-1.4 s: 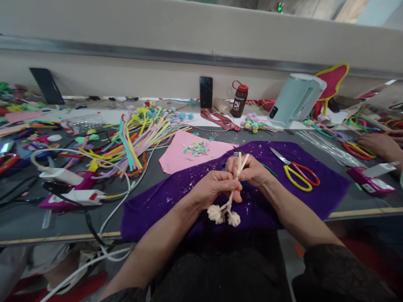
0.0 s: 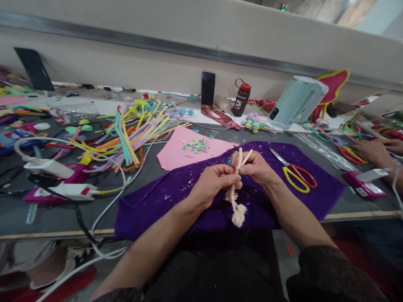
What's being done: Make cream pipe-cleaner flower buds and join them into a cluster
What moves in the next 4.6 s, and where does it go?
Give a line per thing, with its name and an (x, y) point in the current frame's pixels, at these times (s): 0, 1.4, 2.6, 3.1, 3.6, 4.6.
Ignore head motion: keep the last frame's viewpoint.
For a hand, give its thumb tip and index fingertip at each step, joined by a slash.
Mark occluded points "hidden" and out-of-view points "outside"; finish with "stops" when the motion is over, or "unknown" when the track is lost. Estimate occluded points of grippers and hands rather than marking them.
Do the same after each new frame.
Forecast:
cream pipe-cleaner flower bud cluster: (234, 191) (226, 186) (227, 190) (229, 191) (227, 188) (221, 189)
left hand: (241, 176)/(238, 179) (236, 170)/(231, 171) (238, 176)/(237, 182) (239, 174)/(237, 181) (236, 171)/(233, 179) (237, 175)/(232, 180)
right hand: (239, 172)/(238, 171) (238, 163)/(236, 165) (238, 175)/(234, 170) stops

